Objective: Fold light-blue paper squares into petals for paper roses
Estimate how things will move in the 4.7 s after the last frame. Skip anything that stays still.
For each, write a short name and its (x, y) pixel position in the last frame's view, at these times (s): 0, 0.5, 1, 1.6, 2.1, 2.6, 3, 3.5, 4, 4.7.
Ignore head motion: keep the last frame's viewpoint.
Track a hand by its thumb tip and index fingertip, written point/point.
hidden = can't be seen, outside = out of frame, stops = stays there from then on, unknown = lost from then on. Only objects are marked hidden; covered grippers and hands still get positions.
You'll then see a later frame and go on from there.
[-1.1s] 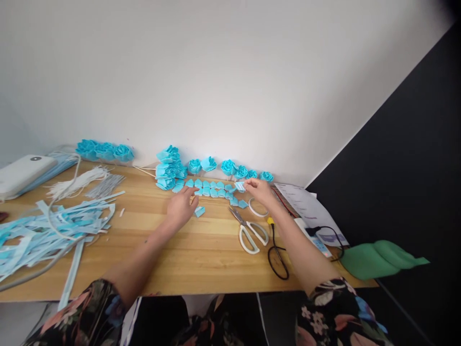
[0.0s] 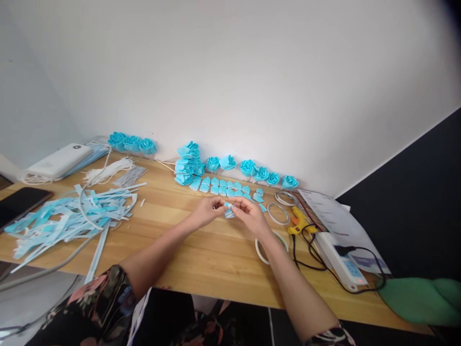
left hand: (230, 207)/(224, 211) (231, 208)/(226, 212) (229, 206)/(224, 210) (229, 205)/(226, 208) (230, 209)/(229, 210) (229, 209)/(228, 211) (229, 209)/(227, 212) (228, 207)/(225, 208) (227, 200)/(226, 200) (229, 203)/(223, 207)
right hand: (231, 208)/(228, 201) (234, 208)/(231, 199) (238, 206)/(234, 196) (236, 208)/(233, 208) (235, 210)/(229, 208) (234, 210)/(229, 209) (233, 211)/(228, 211) (234, 207)/(230, 209) (235, 207)/(232, 209) (299, 221)/(293, 214)

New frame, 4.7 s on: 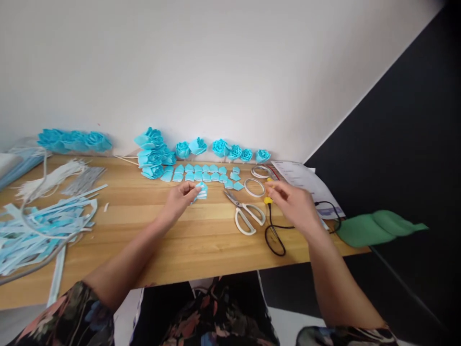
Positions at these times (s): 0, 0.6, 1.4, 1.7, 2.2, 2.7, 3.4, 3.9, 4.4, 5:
light-blue paper petal: (202, 190) (199, 187) (200, 189) (200, 190) (206, 197) (214, 225) stops
white-handled scissors: (242, 211) (239, 205) (212, 197) (212, 198) (230, 189) (228, 206) (226, 212) (229, 218) (253, 217) (265, 218)
left hand: (202, 187)/(197, 192) (199, 185)/(196, 182) (201, 186)/(197, 189) (202, 186)/(198, 190) (208, 195)/(206, 199) (207, 194)/(209, 189) (211, 199)/(210, 202) (211, 201)/(210, 207) (175, 177)/(177, 179) (48, 203)/(44, 208)
right hand: (270, 191)/(264, 185) (242, 210)/(241, 200) (214, 202)/(211, 184) (213, 203)/(210, 187) (227, 195)/(226, 179) (229, 209)/(221, 196) (229, 217)/(219, 204) (231, 222)/(222, 208) (257, 223)/(253, 209) (226, 216)/(221, 218)

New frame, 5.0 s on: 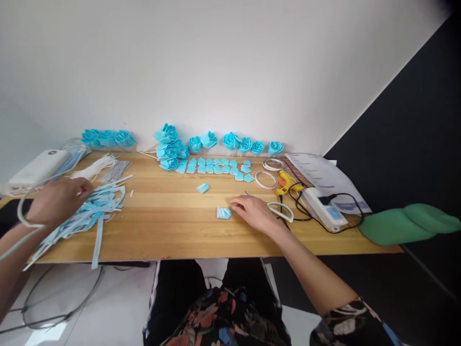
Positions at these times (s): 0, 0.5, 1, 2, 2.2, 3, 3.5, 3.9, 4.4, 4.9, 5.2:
light-blue paper petal: (224, 212) (222, 211) (206, 190) (206, 205) (207, 206) (209, 186) (209, 186) (205, 188) (210, 182) stops
left hand: (92, 187)/(89, 191) (84, 187)/(87, 190) (174, 188)/(177, 178) (201, 174)/(201, 186) (202, 176)/(204, 186) (205, 184)/(205, 184) (136, 178)/(138, 186) (178, 182)/(180, 175) (208, 177)/(206, 183) (176, 182)/(181, 184) (148, 179)/(150, 177)
right hand: (235, 205)/(230, 207) (228, 209)/(227, 209) (207, 185)/(205, 178) (210, 205)/(209, 205) (213, 211)/(209, 209) (216, 186)/(215, 188) (215, 185)/(214, 188) (211, 187)/(211, 191) (214, 180)/(215, 185) stops

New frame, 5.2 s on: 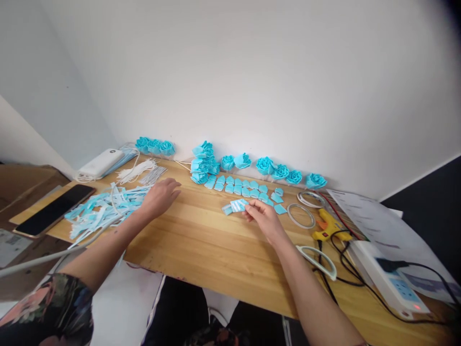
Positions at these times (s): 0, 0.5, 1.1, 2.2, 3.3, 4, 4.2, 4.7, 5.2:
light-blue paper petal: (239, 205) (239, 205) (238, 205) (239, 202) (249, 204) (248, 206) (248, 207) (246, 205) (247, 210)
left hand: (180, 190)/(181, 187) (173, 201)/(174, 189) (142, 184)/(142, 185) (155, 190)/(156, 187) (245, 206)/(244, 208) (243, 208)/(246, 208) (242, 208)/(246, 209) (243, 198)/(242, 197) (248, 208)/(244, 213)

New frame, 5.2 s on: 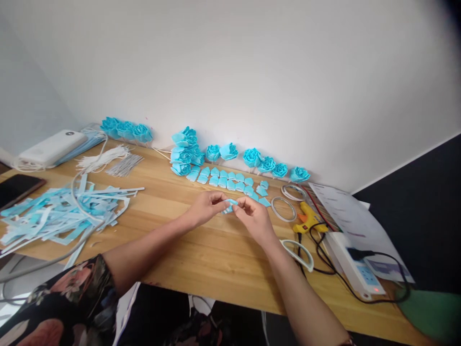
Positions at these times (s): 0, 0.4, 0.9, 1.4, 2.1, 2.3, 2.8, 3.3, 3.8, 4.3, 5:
light-blue paper petal: (230, 205) (228, 202) (232, 201) (232, 200) (231, 201) (231, 201) (228, 200) (226, 204) (233, 195) (233, 195) (234, 201)
left hand: (231, 203)/(227, 209) (227, 200)/(224, 205) (226, 196)/(224, 199) (229, 202)/(229, 203) (227, 203)/(228, 206) (226, 199)/(227, 204) (127, 195)/(124, 203) (211, 201)/(216, 190) (230, 193)/(225, 198) (224, 192)/(221, 198) (226, 203)/(228, 203)

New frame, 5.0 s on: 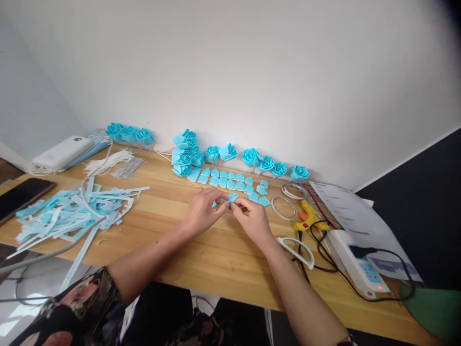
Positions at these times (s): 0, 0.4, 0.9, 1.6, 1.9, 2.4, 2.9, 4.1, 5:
light-blue paper petal: (233, 199) (232, 199) (230, 197) (224, 203) (225, 201) (223, 197) (225, 201) (229, 195) (226, 198)
short white strip: hidden hidden hidden (188, 198) (219, 203) hidden hidden hidden hidden
left hand: (225, 202)/(227, 201) (224, 201)/(226, 203) (166, 191)/(166, 194) (185, 194)/(181, 207) (218, 198)/(219, 203) (224, 193)/(225, 198) (226, 197)/(228, 200) (224, 195)/(220, 189) (225, 200)/(227, 203)
right hand: (233, 204)/(232, 212) (232, 205)/(232, 212) (235, 201)/(233, 208) (229, 207)/(226, 214) (230, 205)/(227, 212) (238, 202)/(231, 192) (235, 203)/(229, 202) (236, 200)/(242, 194) (232, 201)/(229, 201)

